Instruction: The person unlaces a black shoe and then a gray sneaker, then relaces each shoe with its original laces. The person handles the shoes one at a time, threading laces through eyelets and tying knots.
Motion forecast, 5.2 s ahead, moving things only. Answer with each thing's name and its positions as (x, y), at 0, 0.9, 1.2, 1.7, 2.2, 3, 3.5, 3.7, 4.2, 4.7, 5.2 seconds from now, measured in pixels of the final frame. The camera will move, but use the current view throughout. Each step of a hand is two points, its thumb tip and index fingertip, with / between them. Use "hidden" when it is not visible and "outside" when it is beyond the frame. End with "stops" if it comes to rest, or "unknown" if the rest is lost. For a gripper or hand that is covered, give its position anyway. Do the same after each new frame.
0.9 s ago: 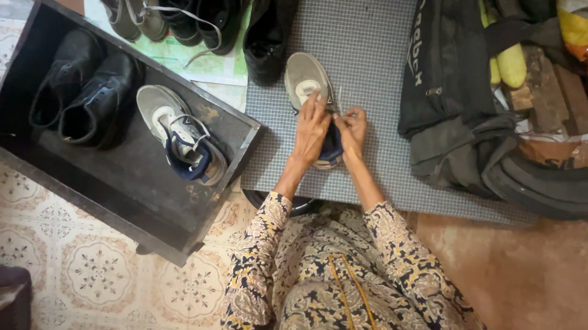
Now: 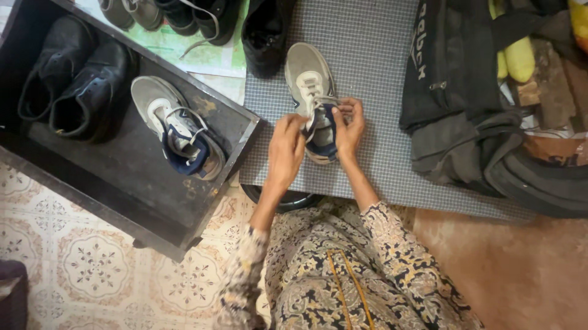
light gray shoelace: (315, 103) (313, 96) (315, 95) (313, 103) (307, 117) (301, 117) (309, 111) (309, 113) (307, 113) (304, 115) (317, 111)
left hand: (299, 137)/(305, 122) (310, 104)/(310, 96) (315, 101)/(311, 101) (312, 120)/(306, 106) (300, 119)/(298, 120) (301, 117)/(301, 119) (314, 126)/(306, 125) (304, 118)/(299, 114) (307, 120)/(304, 120) (306, 116)/(305, 116) (308, 116)/(304, 115)
right hand: (334, 111)/(343, 102) (325, 112)/(334, 93) (325, 115)/(328, 96) (326, 107)/(329, 95) (318, 122)/(311, 117) (308, 125)/(306, 121) (327, 123)/(319, 110) (318, 123)/(312, 112) (312, 125)/(315, 121) (316, 125)/(305, 116) (326, 107)/(325, 105)

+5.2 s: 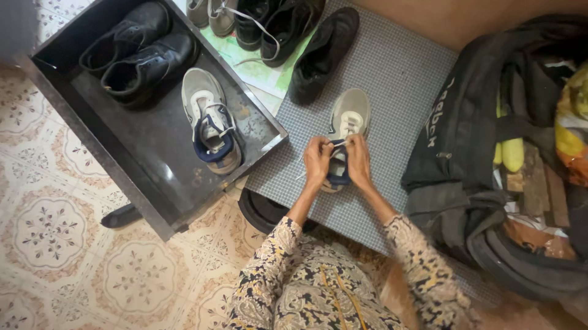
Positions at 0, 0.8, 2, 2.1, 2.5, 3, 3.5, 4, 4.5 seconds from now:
gray sneaker with navy collar: (345, 137) (359, 131) (355, 131) stops
light gray shoelace: (338, 143) (352, 151) (358, 121) (358, 122) (360, 127) (350, 122) (361, 130) (356, 129) (361, 128)
left hand: (329, 145)/(326, 143) (338, 140)/(335, 140) (354, 137)/(355, 131) (353, 134)/(355, 130) (361, 112)/(350, 125) (356, 146)/(360, 131) (350, 158)/(359, 155) (352, 133)/(354, 124) (364, 120)/(357, 127)
right hand: (347, 142)/(347, 141) (352, 167)/(352, 166) (365, 146)/(372, 129) (367, 146)/(372, 130) (365, 145)/(364, 132) (366, 143)/(375, 129) (367, 140)/(378, 127) (368, 141)/(383, 125) (370, 143)/(368, 127)

